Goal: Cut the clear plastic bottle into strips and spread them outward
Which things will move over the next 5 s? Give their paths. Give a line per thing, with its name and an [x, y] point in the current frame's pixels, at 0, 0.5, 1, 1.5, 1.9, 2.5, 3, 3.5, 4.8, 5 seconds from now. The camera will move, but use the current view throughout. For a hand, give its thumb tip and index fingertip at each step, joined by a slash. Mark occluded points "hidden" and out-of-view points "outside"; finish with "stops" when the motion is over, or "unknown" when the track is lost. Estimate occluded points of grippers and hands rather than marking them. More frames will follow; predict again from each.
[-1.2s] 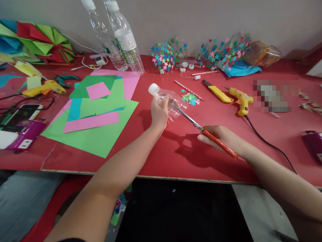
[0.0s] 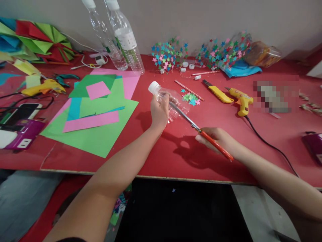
clear plastic bottle top with white cap: [170, 103] [172, 103] [176, 106] [175, 106] [176, 106] [175, 106] [177, 107] [178, 107] [167, 101] [166, 101]

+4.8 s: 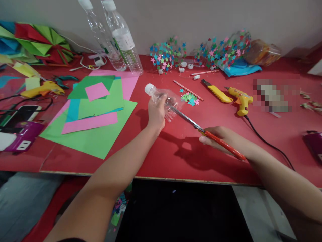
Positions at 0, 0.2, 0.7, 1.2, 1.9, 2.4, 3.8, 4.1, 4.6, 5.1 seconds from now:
clear plastic bottle top with white cap: [165, 101] [165, 102] [164, 101] [165, 102] [172, 101] [190, 115] [191, 116] [190, 117] [177, 110] [162, 100]
scissors with red and yellow handles: [203, 131] [203, 131] [204, 130] [203, 130] [214, 112] [210, 110] [204, 117] [204, 118] [203, 122] [201, 126]
left hand: [167, 93]/[165, 95] [167, 93]/[164, 95] [166, 92]/[163, 94] [167, 93]/[164, 94] [180, 100]/[178, 102] [195, 120]/[194, 110] [192, 107]/[191, 106] [193, 109]/[192, 108] [181, 100]/[180, 104] [159, 93]/[162, 94]
right hand: [197, 142]/[213, 145] [197, 141]/[211, 145] [198, 140]/[208, 146] [198, 141]/[212, 144] [206, 123]/[210, 126] [205, 120]/[209, 122] [202, 125]/[210, 125] [202, 126]/[208, 126] [197, 130]/[207, 130] [197, 136]/[213, 137]

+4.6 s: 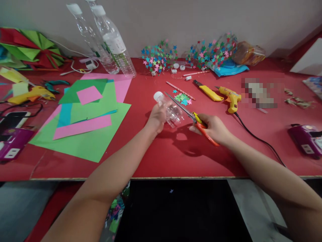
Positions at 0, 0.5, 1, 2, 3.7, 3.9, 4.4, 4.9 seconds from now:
clear plastic bottle top with white cap: [170, 110] [155, 101] [153, 101] [157, 102] [163, 104] [164, 104] [168, 106] [168, 106]
scissors with red and yellow handles: [195, 120] [194, 125] [195, 125] [194, 127] stops
left hand: [173, 100]/[173, 104] [152, 94]/[155, 95] [152, 92]/[154, 95] [157, 94]/[157, 96] [164, 95]/[162, 97] [164, 95]/[164, 98] [169, 97]/[166, 99] [167, 98]/[166, 99]
right hand: [190, 128]/[199, 128] [190, 134]/[205, 135] [190, 135]/[205, 136] [187, 135]/[204, 137] [186, 137]/[200, 139] stops

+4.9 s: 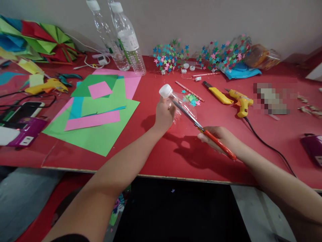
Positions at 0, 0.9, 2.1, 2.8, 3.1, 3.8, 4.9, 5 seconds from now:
clear plastic bottle top with white cap: [177, 106] [178, 108] [164, 100] [167, 101] [166, 101] [169, 102] [171, 102] [173, 105]
left hand: [177, 98]/[176, 99] [176, 102]/[177, 100] [167, 91]/[167, 94] [168, 91]/[168, 95] [168, 90]/[166, 94] [170, 92]/[167, 94] [175, 91]/[173, 96] [176, 93]/[175, 97]
right hand: [195, 137]/[208, 143] [194, 138]/[209, 143] [199, 140]/[214, 141] [197, 139]/[213, 142] [198, 138]/[214, 142] [196, 139]/[211, 143] [195, 141]/[210, 143] [195, 141]/[208, 144]

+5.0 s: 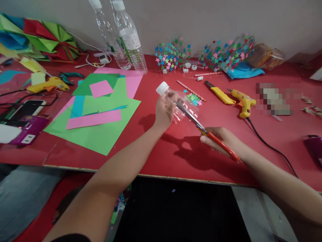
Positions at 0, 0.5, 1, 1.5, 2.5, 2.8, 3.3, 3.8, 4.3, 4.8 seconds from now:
clear plastic bottle top with white cap: [175, 104] [176, 105] [179, 107] [178, 107] [176, 105] [183, 108] [195, 117] stops
scissors with red and yellow handles: [205, 131] [205, 131] [206, 131] [206, 131] [204, 131] [213, 116] [214, 113] [212, 114] [209, 117] [208, 118]
left hand: [178, 92]/[177, 97] [178, 94]/[177, 98] [180, 97]/[180, 100] [180, 98]/[179, 99] [174, 94]/[173, 96] [186, 101]/[182, 101] [196, 120]/[201, 109] [193, 107]/[199, 105] [191, 108]/[196, 107] [192, 111]/[195, 110]
right hand: [197, 141]/[210, 144] [196, 140]/[207, 146] [196, 140]/[207, 145] [196, 140]/[211, 146] [197, 143]/[210, 146] [202, 127]/[213, 130] [209, 122]/[218, 125] [209, 122]/[219, 124] [208, 125]/[216, 125] [207, 126]/[214, 127]

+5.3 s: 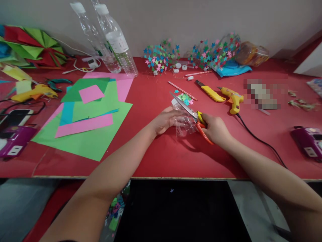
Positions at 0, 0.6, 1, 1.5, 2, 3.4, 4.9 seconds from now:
clear plastic bottle top with white cap: [184, 119] [181, 119] [155, 102] [159, 103] [158, 102] [161, 103] [169, 107]
scissors with red and yellow handles: [196, 118] [194, 122] [195, 125] [195, 129] stops
left hand: [184, 112]/[185, 110] [186, 109]/[184, 108] [154, 94]/[155, 96] [160, 95]/[160, 96] [159, 92]/[160, 95] [160, 92]/[159, 94] [168, 95]/[164, 96]
right hand: [197, 125]/[201, 126] [192, 130]/[201, 129] [191, 137]/[204, 137] [190, 140]/[204, 142] [189, 140]/[204, 142] [186, 139]/[203, 142] [186, 139]/[200, 143]

